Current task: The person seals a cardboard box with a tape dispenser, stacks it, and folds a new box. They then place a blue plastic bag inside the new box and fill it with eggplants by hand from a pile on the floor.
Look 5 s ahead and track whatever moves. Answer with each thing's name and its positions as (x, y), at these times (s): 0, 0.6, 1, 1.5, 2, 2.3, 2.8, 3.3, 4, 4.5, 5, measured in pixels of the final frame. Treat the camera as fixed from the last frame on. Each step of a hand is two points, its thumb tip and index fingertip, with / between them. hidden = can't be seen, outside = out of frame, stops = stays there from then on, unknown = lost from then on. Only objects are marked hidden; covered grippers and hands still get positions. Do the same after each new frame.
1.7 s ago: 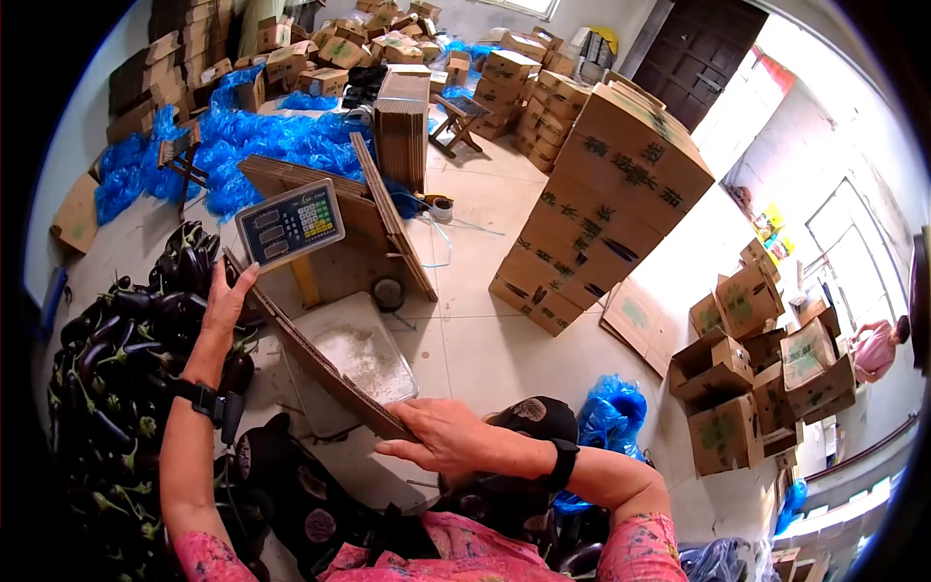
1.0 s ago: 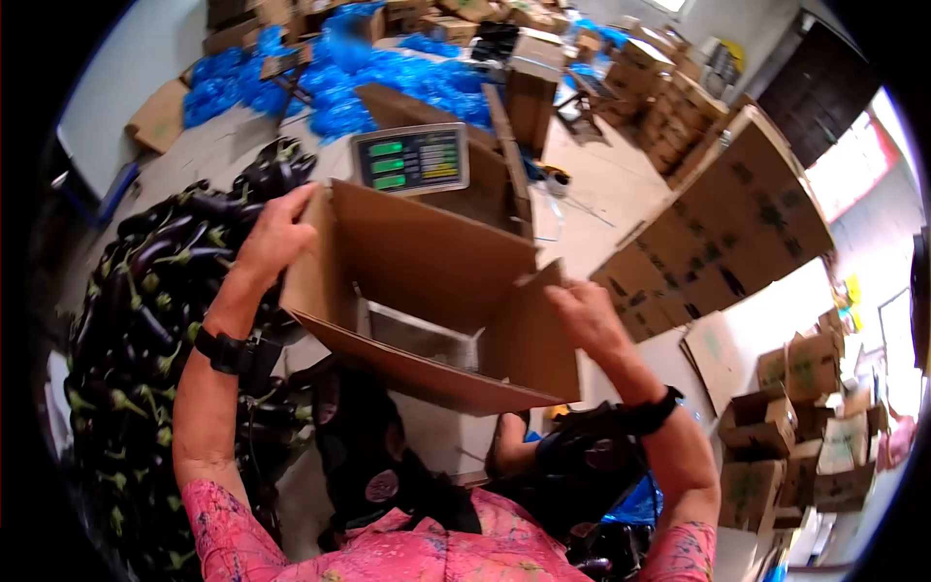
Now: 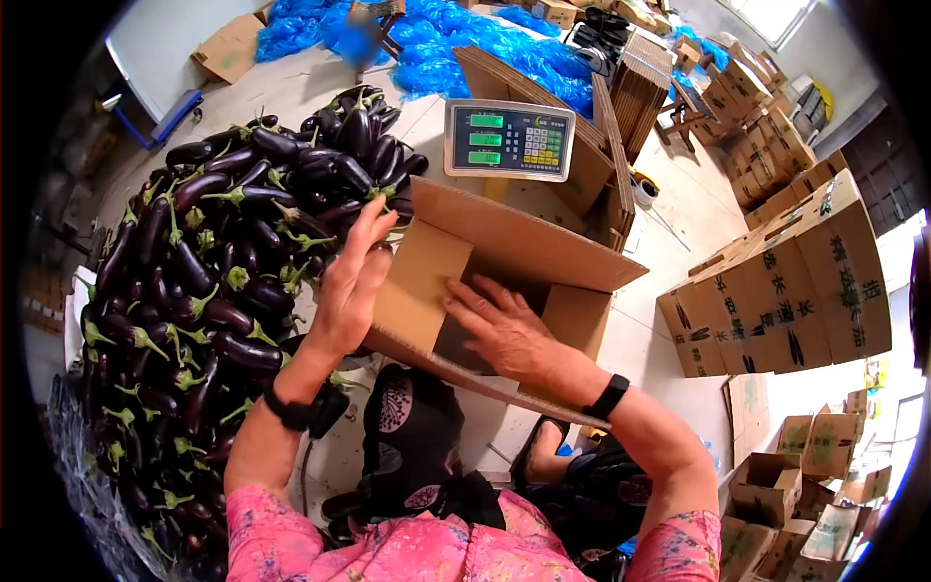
brown cardboard box: (492, 298) (482, 312) (482, 315) (490, 323) (478, 326) (482, 325) (494, 325) (493, 319) (447, 332) stops
yellow tape dispenser: hidden (601, 435) (601, 435) (601, 435) (609, 429) (629, 397) (683, 347) (696, 273) (517, 274) (521, 277) (557, 279)
left hand: (385, 252)/(383, 203) (376, 225)/(395, 223) (433, 230)/(438, 223) (436, 218)/(434, 223) (431, 217)/(425, 219) (435, 221)/(430, 222) (434, 220)/(432, 225) (433, 225)/(432, 223) (410, 205)/(426, 236) (428, 238)/(452, 260) (448, 269)/(465, 273)
right hand: (472, 345)/(452, 305) (501, 375)/(525, 293) (496, 367)/(515, 289) (673, 388)/(678, 381) (606, 431)/(621, 434) (643, 395)/(640, 404) (729, 352)/(705, 334) (694, 303)/(684, 259) (485, 314)/(514, 257) (491, 316)/(511, 257) (510, 321)/(537, 263)

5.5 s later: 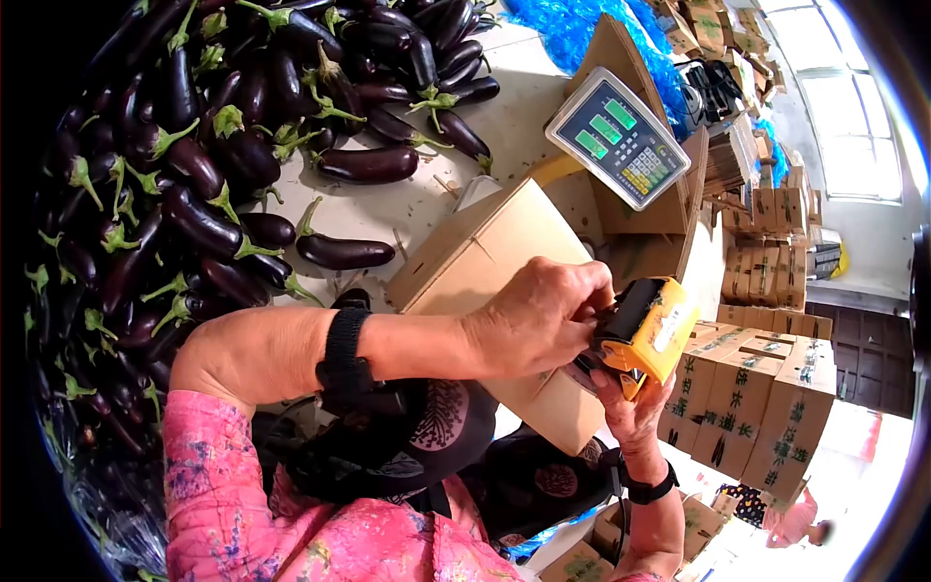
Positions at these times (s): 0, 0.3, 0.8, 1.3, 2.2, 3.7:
brown cardboard box: (487, 284) (487, 284) (487, 284) (487, 284) (487, 284) (560, 353)
yellow tape dispenser: (640, 335) (636, 332) (610, 334) (581, 312) (545, 300) (642, 439)
left hand: (599, 322)/(597, 303) (592, 281)/(582, 299) (413, 147)/(408, 164) (415, 168)/(408, 193) (445, 193)/(441, 193) (556, 224)/(557, 186)
right hand: (583, 366)/(639, 331) (588, 367)/(647, 326) (582, 377)/(637, 329) (567, 365)/(620, 316) (561, 357)/(604, 311) (616, 452)/(647, 429)

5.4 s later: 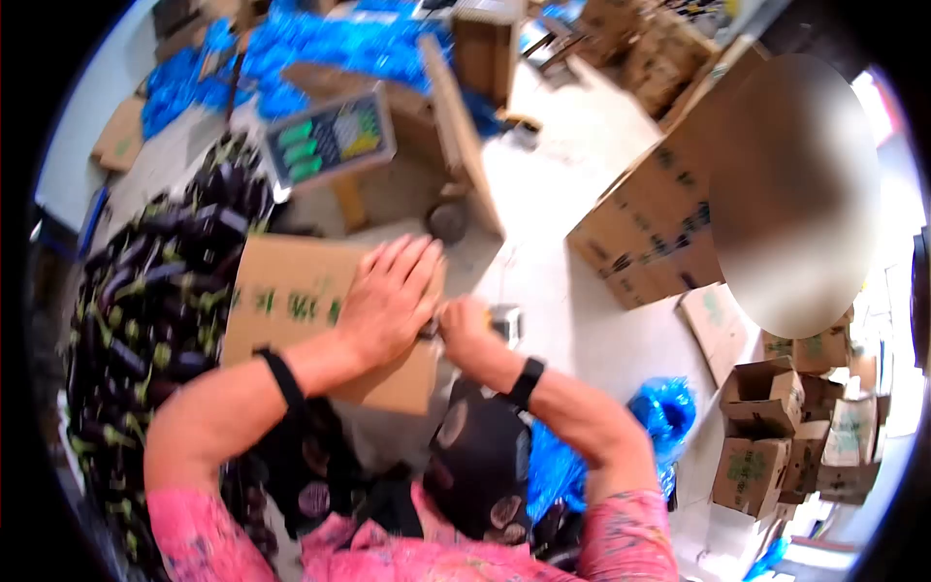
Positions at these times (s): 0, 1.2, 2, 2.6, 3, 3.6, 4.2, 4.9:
brown cardboard box: (327, 320) (295, 310) (234, 393) (292, 375) (341, 367) (376, 368) (336, 373) (336, 373)
yellow tape dispenser: (492, 323) hidden hidden (537, 386) stops
blue plastic bag: hidden hidden hidden hidden hidden hidden (552, 457) (587, 469)
left hand: (428, 300)/(431, 248) (220, 266)/(209, 256) (242, 308)/(245, 270) (270, 324)/(288, 320) (283, 333)/(286, 330) (288, 343)/(306, 346) (232, 331)/(238, 320) (314, 401)/(329, 357)
right hand: (468, 331)/(464, 321) (420, 305)/(429, 303) (327, 451)/(321, 439) (399, 337)/(400, 325) (465, 297)/(474, 316) (466, 308)/(481, 302) (561, 482)/(575, 486) (631, 461)/(624, 451)

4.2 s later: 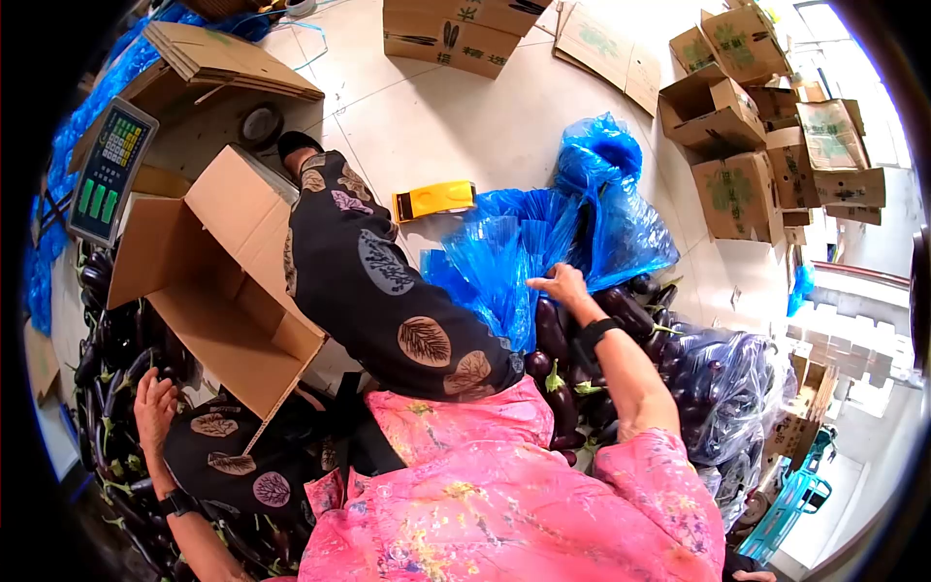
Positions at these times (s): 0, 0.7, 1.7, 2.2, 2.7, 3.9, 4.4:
blue plastic bag: (502, 262) (521, 250) (146, 269) (61, 338) (107, 293) (175, 343) (178, 331)
left hand: (152, 379)/(154, 366) (124, 377)/(122, 329) (91, 357)/(78, 318) unknown
right hand: (528, 284)/(548, 280) (569, 215)/(555, 207) (428, 322)/(415, 270) (188, 360)/(186, 335) (208, 340)/(192, 341) (155, 303)/(161, 311) (165, 295)/(167, 291)

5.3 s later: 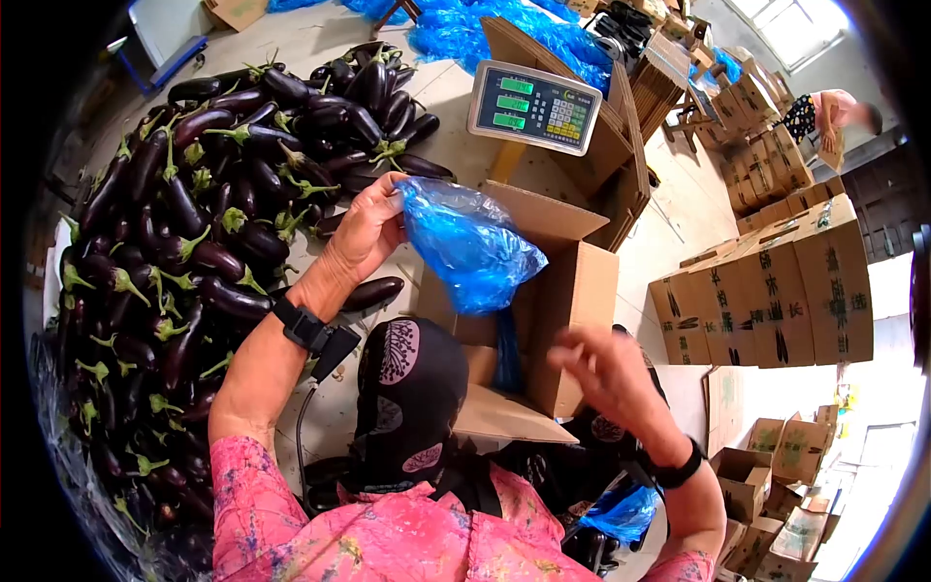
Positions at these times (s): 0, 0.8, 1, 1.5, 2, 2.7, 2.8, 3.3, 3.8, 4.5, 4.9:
blue plastic bag: (465, 250) (444, 282) (447, 295) (433, 278) (493, 245) (504, 286) (509, 295) (494, 331) (518, 309) (554, 337) (518, 372)
left hand: (405, 191)/(415, 184) (390, 199)/(402, 195) (386, 209)/(394, 207) (352, 210)/(356, 207) (368, 168)/(373, 169) (384, 229)/(388, 227) (384, 227)/(388, 224) (345, 250)/(350, 242) (358, 241)/(365, 235) (360, 243)/(368, 238) (323, 290)/(331, 286)
right hand: (560, 356)/(565, 334) (484, 414)/(473, 390) (507, 316)/(502, 299) (509, 281)/(512, 275) (609, 228)/(603, 238) (640, 300)/(625, 308) (639, 306)/(627, 315) (621, 417)/(614, 396) (645, 378)/(641, 362) (593, 483)/(585, 467) (515, 501)/(516, 490)

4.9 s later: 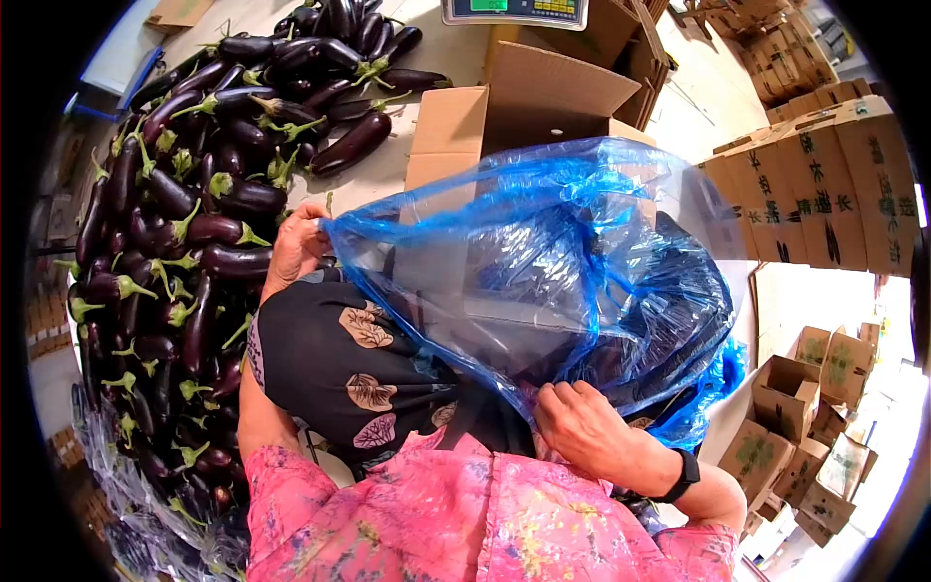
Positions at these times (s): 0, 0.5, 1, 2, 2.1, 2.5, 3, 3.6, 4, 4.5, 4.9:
blue plastic bag: (545, 269) (546, 254) (569, 237) (553, 256) (550, 262) (564, 224) (565, 229) (556, 212) (547, 185) (540, 199) (546, 230)
left hand: (315, 221)/(323, 214) (364, 221)/(370, 212) (521, 153)/(520, 128) (514, 177)/(520, 176) (515, 159)/(522, 162) (484, 102)/(487, 98) (493, 158)/(505, 142) (472, 132)/(490, 84) (462, 107)/(469, 113) (429, 88)/(430, 94) (439, 147)/(449, 148)
right hand: (557, 427)/(557, 414) (554, 339)/(546, 315) (659, 289)/(666, 259) (610, 173)/(604, 152) (599, 193)/(592, 170) (637, 150)/(636, 154) (606, 157)/(611, 133) (567, 117)/(554, 113) (604, 60)/(590, 59) (577, 71)/(576, 73) (631, 56)/(630, 53)

